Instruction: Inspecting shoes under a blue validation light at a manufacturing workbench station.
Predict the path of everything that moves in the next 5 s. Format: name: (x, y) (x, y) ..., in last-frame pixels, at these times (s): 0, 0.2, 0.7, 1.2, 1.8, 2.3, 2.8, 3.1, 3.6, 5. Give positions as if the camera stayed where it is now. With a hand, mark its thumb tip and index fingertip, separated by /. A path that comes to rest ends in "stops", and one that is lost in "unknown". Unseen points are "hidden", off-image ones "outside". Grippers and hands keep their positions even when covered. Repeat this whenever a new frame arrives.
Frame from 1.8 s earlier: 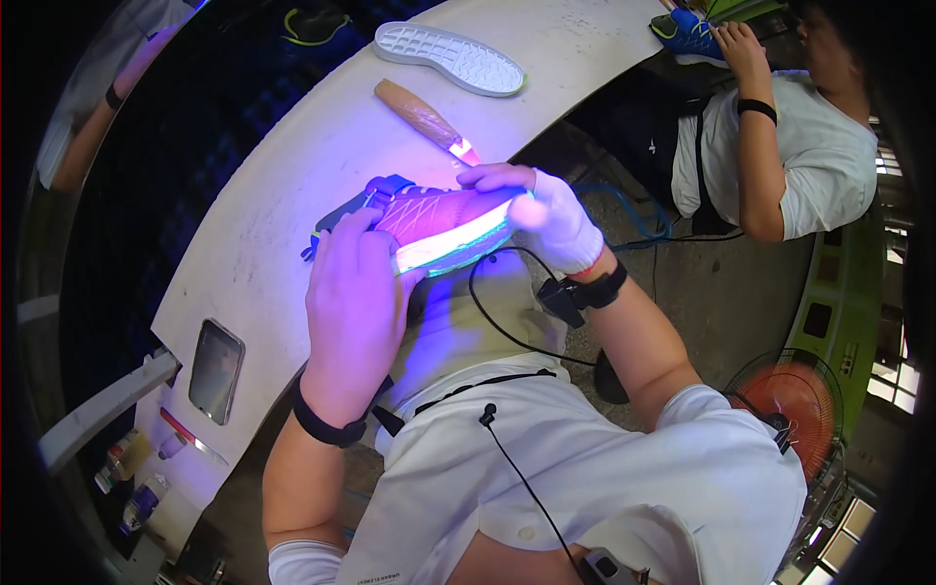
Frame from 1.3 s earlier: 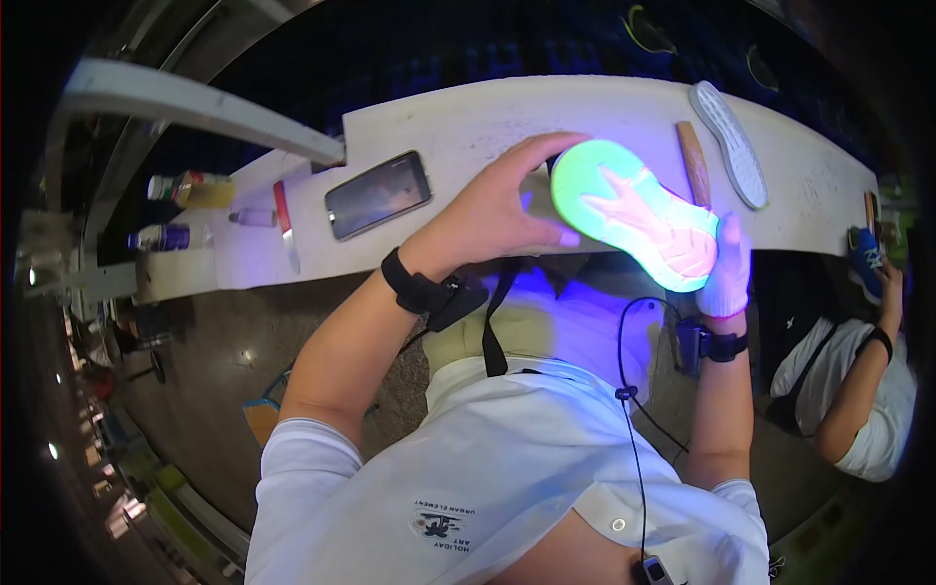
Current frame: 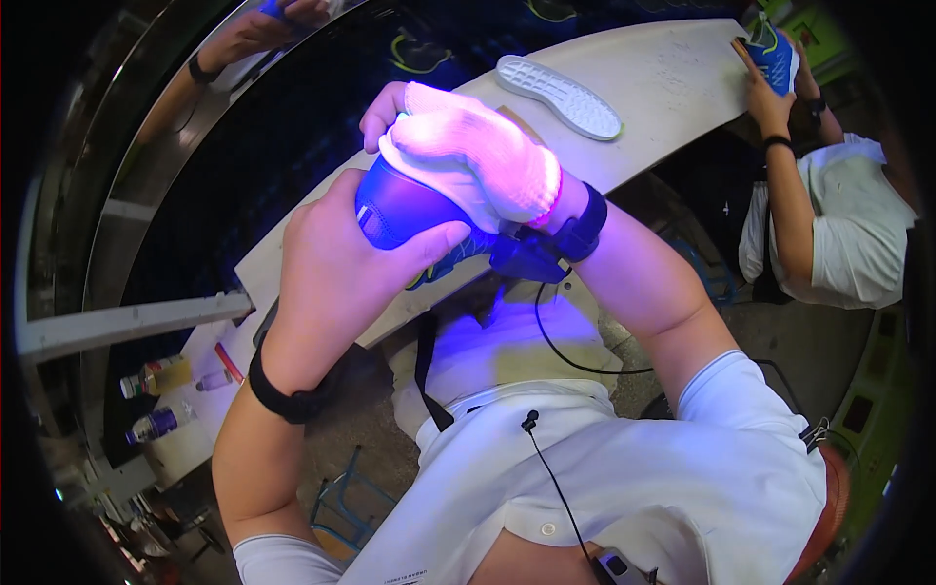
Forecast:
blue sneaker with white sole: (421, 205) (468, 191) (518, 278) (453, 294) outside hidden hidden hidden hidden hidden
blue sneaker upper: (420, 54) (420, 54) (420, 54) (420, 54) (420, 54) (420, 54) (369, 81) (342, 93) (375, 260) (412, 264)
white and green shoe sole: hidden hidden hidden hidden outside outside outside outside outside (483, 301)
left hand: (447, 234)/(395, 196) (493, 235)/(428, 172) (485, 337)/(486, 210) (447, 373)/(397, 319) (403, 372)/(345, 331) (386, 331)/(354, 290) (381, 71)/(348, 103) (355, 72)/(352, 92) (367, 276)/(352, 249) (446, 294)/(397, 294)
right hand: (393, 136)/(371, 147) (489, 125)/(435, 134) (553, 289)/(494, 193) (502, 269)/(489, 225) unknown

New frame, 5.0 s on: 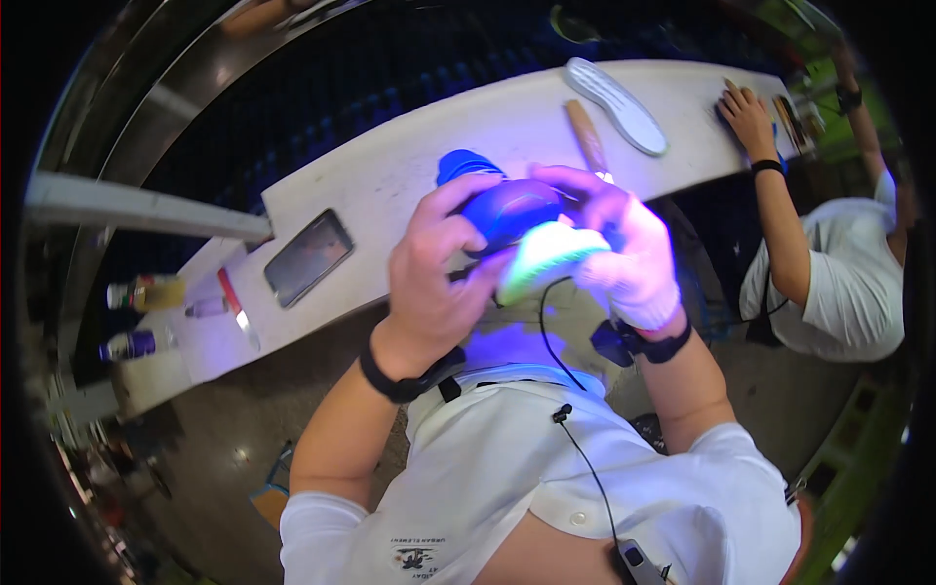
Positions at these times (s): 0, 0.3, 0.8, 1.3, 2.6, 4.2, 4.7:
blue sneaker upper: (497, 202) (534, 221) (523, 244) (500, 233) (409, 277) (600, 200) (589, 189)
white and green shoe sole: (548, 256) (536, 272) (525, 300) (477, 312) (435, 316) (591, 238) (574, 233)
left hand: (509, 246)/(478, 225) (494, 308)/(475, 274) (502, 337)/(455, 308) (433, 319)/(423, 280) (418, 342)/(360, 272) (539, 248)/(528, 217) (526, 239)/(523, 209)
right hand: (570, 276)/(581, 238) (556, 295)/(570, 253) (537, 320)/(564, 281) (487, 311)/(513, 279) (445, 292)/(456, 273) (642, 236)/(633, 210) (603, 239)/(605, 207)

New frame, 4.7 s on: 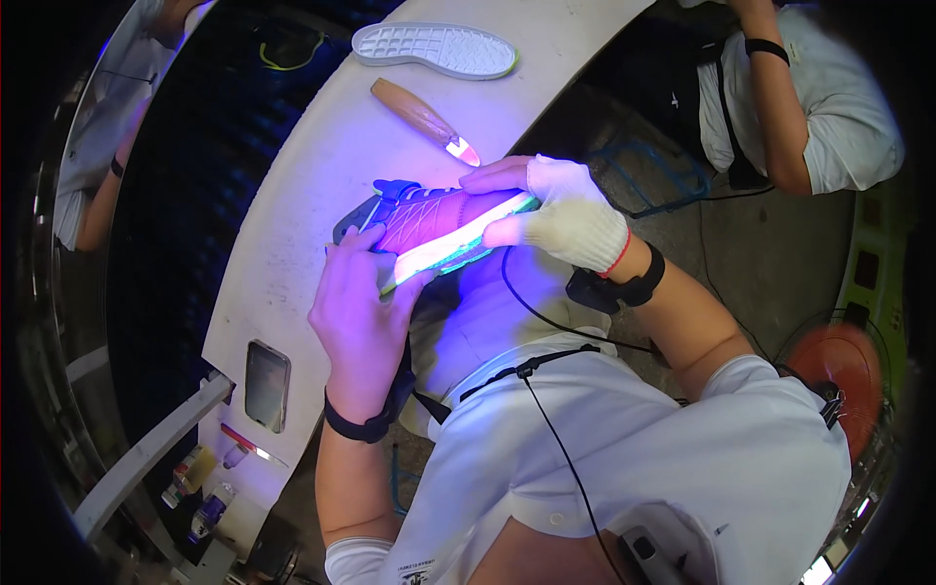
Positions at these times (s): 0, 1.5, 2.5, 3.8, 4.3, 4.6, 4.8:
blue sneaker upper: (417, 219) (268, 333) (330, 393) hidden hidden hidden hidden
white and green shoe sole: (453, 243) (281, 297) (372, 409) hidden hidden hidden hidden
blue sneaker upper: (290, 48) (290, 48) (290, 48) (290, 48) (259, 107) (230, 157) (240, 152)
left hand: (413, 275)/(384, 259) (337, 332)/(255, 292) (370, 454)/(293, 400) (373, 412)/(311, 393) (260, 109)/(240, 127) (219, 138)/(225, 145) (223, 144)/(236, 132)
right hand: (485, 235)/(473, 187) (203, 313)/(210, 300) (396, 403)/(320, 311) unknown

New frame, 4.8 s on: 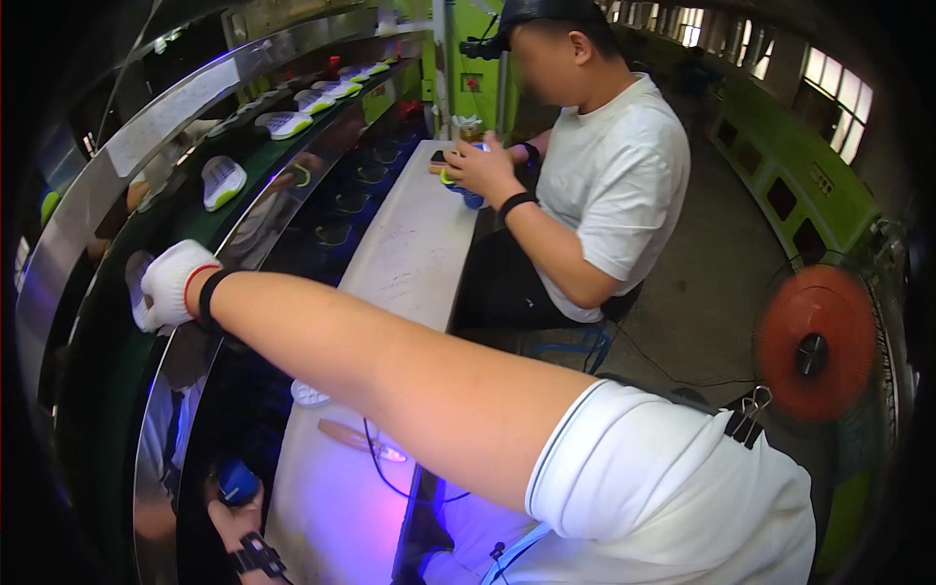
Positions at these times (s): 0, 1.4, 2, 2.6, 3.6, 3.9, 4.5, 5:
blue sneaker upper: (235, 483) outside outside outside outside outside outside (358, 562)
white and green shoe sole: (142, 285) (404, 533) outside outside outside outside (421, 574) (424, 530)
left hand: (218, 474)/(224, 464) (346, 577)/(302, 571) outside outside outside outside (436, 580)/outside (433, 550)/(394, 557)
right hand: (156, 326)/(165, 304) (413, 529)/(387, 484) outside/(384, 578) outside outside outside outside/(368, 574) (428, 534)/(401, 510)

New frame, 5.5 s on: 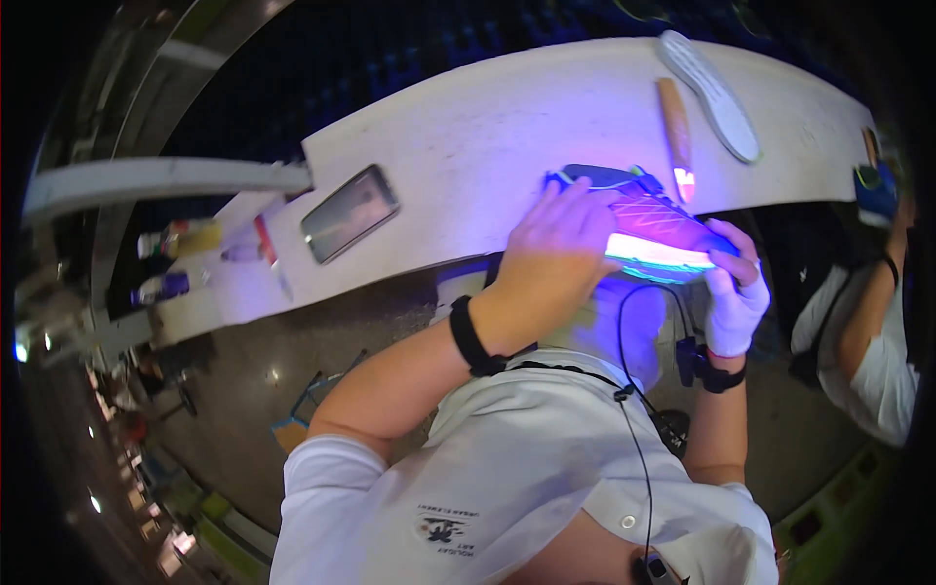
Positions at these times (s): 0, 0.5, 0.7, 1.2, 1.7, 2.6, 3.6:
blue sneaker upper: (643, 216) (523, 142) (609, 201) (582, 198) (475, 168) (639, 287) hidden
white and green shoe sole: (658, 257) (612, 150) (689, 195) (658, 183) (557, 124) (691, 308) hidden
left hand: (609, 267)/(608, 218) (539, 221)/(518, 90) (605, 259)/(591, 135) (592, 267)/(550, 149) (534, 218)/(496, 143) (594, 326)/(626, 204) (511, 393)/(453, 274)
right hand: (705, 269)/(710, 256) (698, 162)/(637, 118) (746, 258)/(651, 68) (678, 216)/(586, 124) (575, 34)/(503, 56) (683, 313)/(655, 192) unknown

